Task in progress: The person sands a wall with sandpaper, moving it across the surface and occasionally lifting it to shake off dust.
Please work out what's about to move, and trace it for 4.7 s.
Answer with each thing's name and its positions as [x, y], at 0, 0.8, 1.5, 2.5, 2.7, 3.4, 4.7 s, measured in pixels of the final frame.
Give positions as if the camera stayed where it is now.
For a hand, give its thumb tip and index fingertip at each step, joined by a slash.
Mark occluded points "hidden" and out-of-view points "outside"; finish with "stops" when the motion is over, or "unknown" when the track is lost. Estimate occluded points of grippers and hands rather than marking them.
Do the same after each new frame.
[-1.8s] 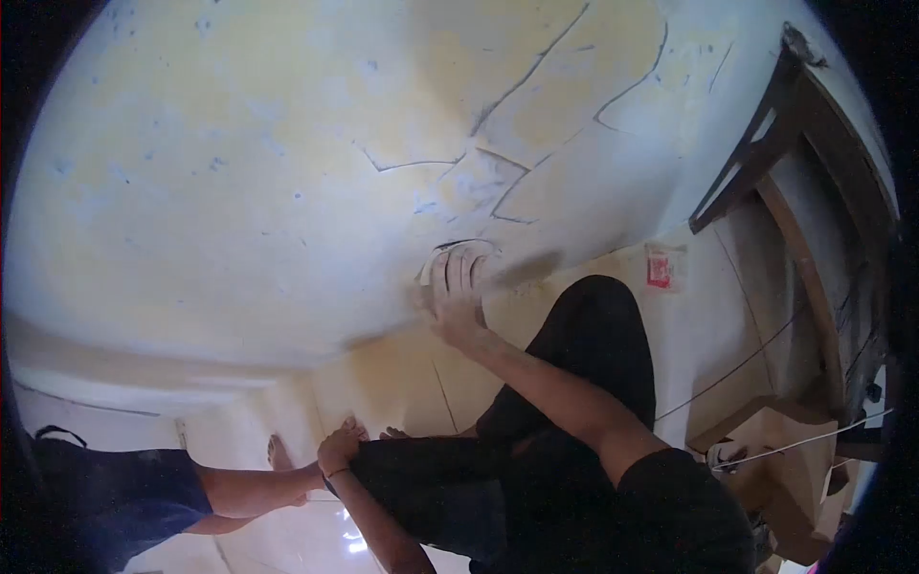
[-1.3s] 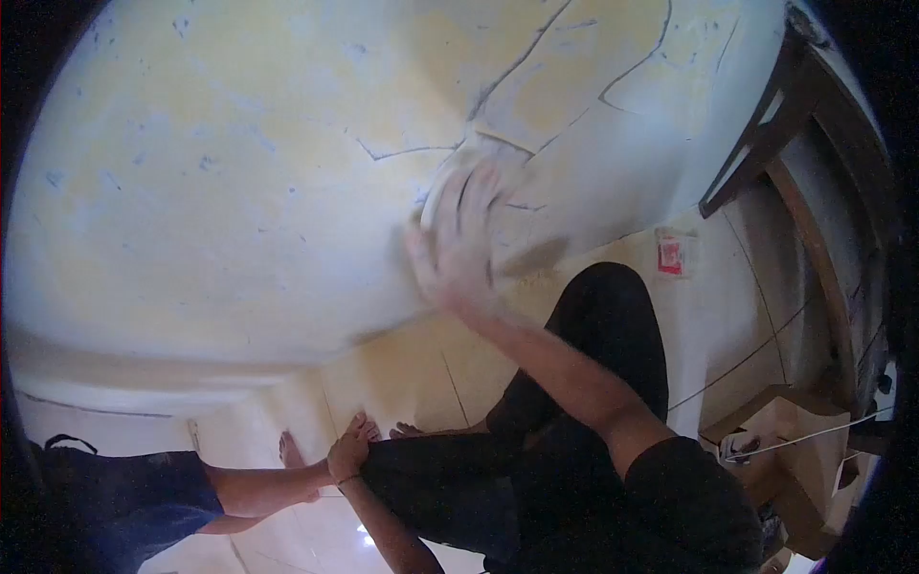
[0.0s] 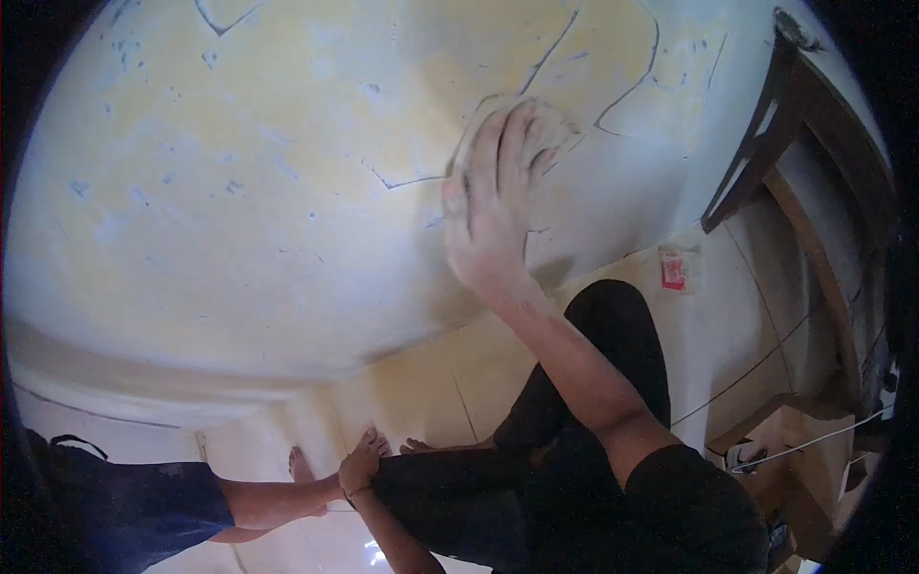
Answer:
dusty sheet of sandpaper: [510, 143] [519, 128] [479, 206] [511, 162] [491, 186] [467, 243] [481, 223]
right hand: [434, 192]/[481, 134] [439, 184]/[491, 127] [426, 254]/[457, 198] [451, 187]/[496, 137] [429, 234]/[465, 180] [421, 280]/[445, 224] [438, 246]/[468, 192]

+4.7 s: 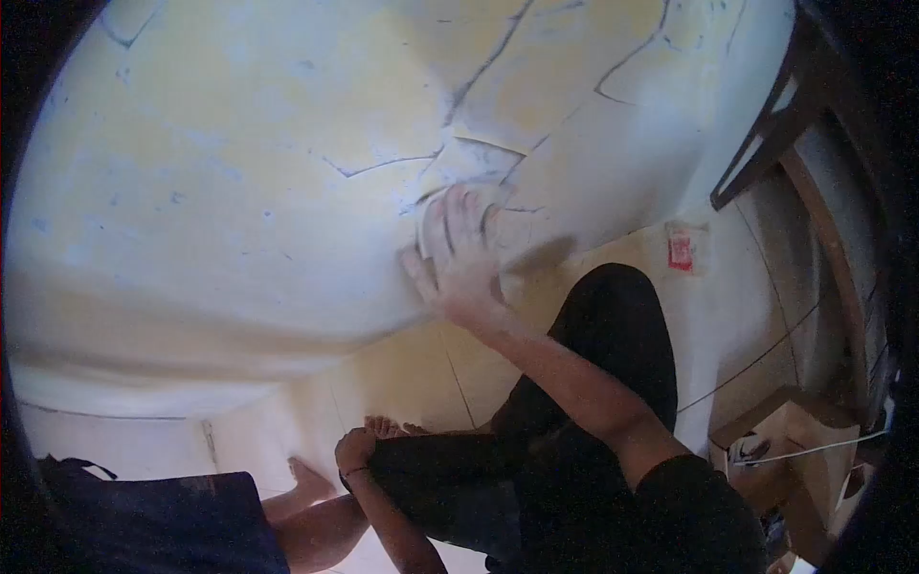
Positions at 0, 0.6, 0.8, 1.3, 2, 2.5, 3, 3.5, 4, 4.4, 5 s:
dusty sheet of sandpaper: [462, 210] [502, 104] [461, 209] [460, 215] [505, 163] [460, 223] [443, 238] [461, 198] [522, 107] [515, 122] [462, 222]
right hand: [414, 238]/[445, 174] [414, 151]/[485, 68] [412, 252]/[436, 194] [411, 254]/[433, 195] [431, 198]/[489, 137] [411, 258]/[440, 203] [402, 268]/[422, 212] [405, 246]/[429, 184] [425, 161]/[488, 93] [419, 178]/[479, 110] [421, 264]/[440, 212]

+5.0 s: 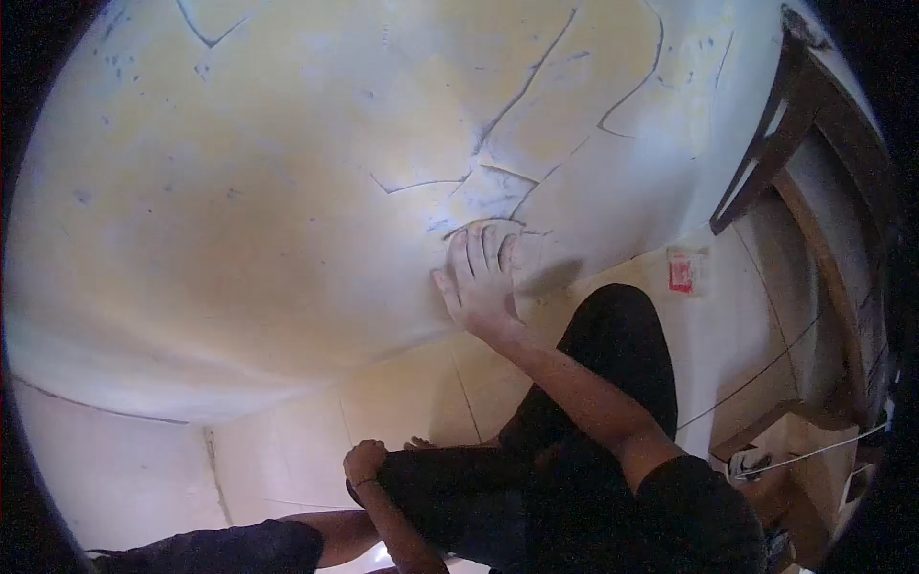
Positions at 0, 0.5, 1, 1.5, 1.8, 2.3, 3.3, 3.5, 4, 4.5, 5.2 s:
dusty sheet of sandpaper: [481, 241] [505, 182] [506, 225] [511, 226] [511, 224] [514, 172] [505, 231] [513, 169] [509, 218] [517, 178] [489, 241]
right hand: [442, 277]/[461, 231] [444, 217]/[487, 166] [459, 247]/[501, 202] [459, 247]/[500, 204] [460, 247]/[500, 204] [448, 210]/[508, 152] [456, 250]/[489, 200] [444, 212]/[496, 153] [462, 239]/[497, 190] [458, 224]/[504, 166] [442, 276]/[463, 228]

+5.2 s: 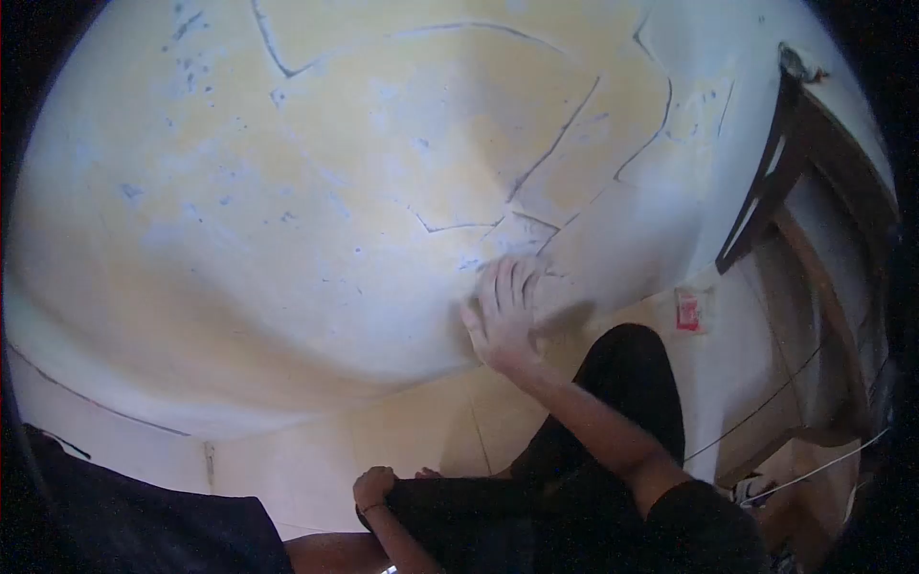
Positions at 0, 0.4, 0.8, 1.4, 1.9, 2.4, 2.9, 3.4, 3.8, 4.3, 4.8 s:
dusty sheet of sandpaper: [513, 278] [515, 271] [524, 239] [528, 244] [507, 269] [561, 188] [517, 270] [524, 245] [518, 232] [544, 217] [516, 278]
right hand: [468, 309]/[490, 266] [471, 301]/[492, 255] [477, 278]/[504, 226] [476, 282]/[505, 237] [463, 302]/[485, 250] [490, 223]/[536, 172] [471, 299]/[494, 252] [472, 278]/[504, 229] [469, 264]/[500, 212] [492, 242]/[533, 197] [474, 308]/[498, 266]

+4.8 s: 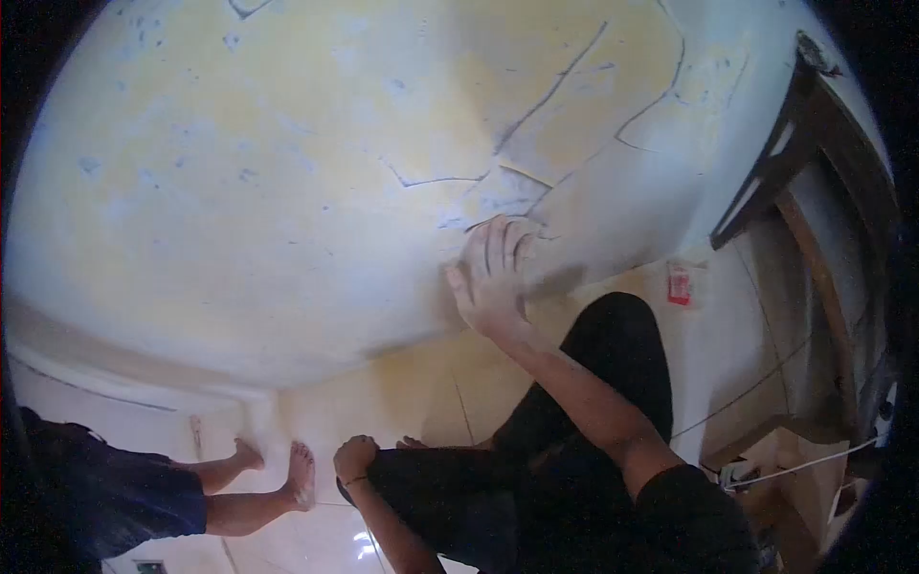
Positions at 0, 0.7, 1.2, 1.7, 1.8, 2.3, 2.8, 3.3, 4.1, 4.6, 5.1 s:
dusty sheet of sandpaper: [503, 238] [523, 208] [514, 215] [555, 150] [513, 215] [509, 199] [511, 223] [513, 211] [522, 198] [500, 232] [525, 197]
right hand: [456, 270]/[483, 225] [467, 229]/[503, 186] [466, 242]/[497, 197] [481, 188]/[531, 141] [464, 238]/[498, 193] [454, 237]/[492, 185] [463, 242]/[494, 199] [461, 240]/[492, 192] [462, 228]/[499, 178] [446, 261]/[474, 216] [469, 225]/[506, 178]

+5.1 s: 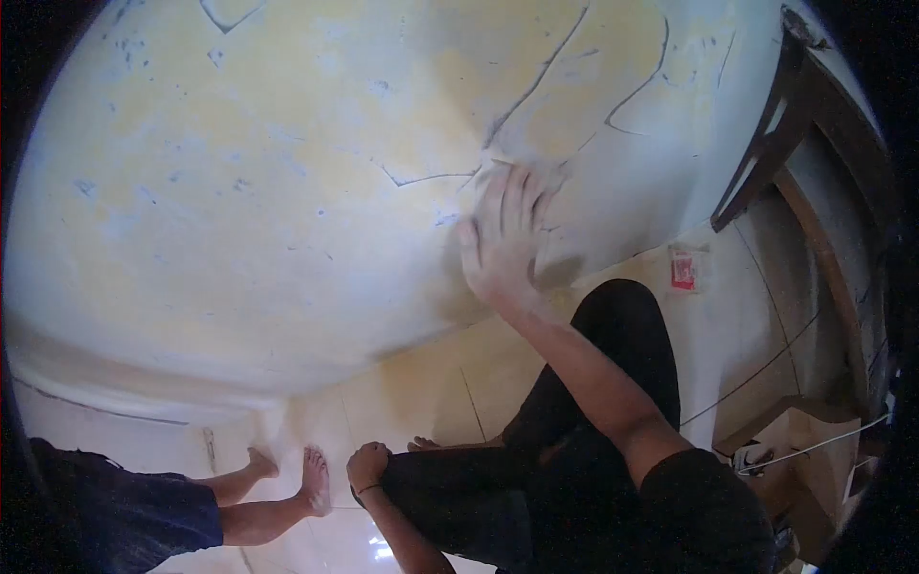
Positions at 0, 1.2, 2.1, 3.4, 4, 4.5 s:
dusty sheet of sandpaper: [520, 194] [500, 238] [545, 138] [524, 204] [563, 101] [599, 60]
right hand: [463, 226]/[499, 176] [453, 273]/[478, 226] [471, 183]/[520, 131] [470, 237]/[502, 188] [483, 134]/[541, 76] [522, 79]/[577, 26]

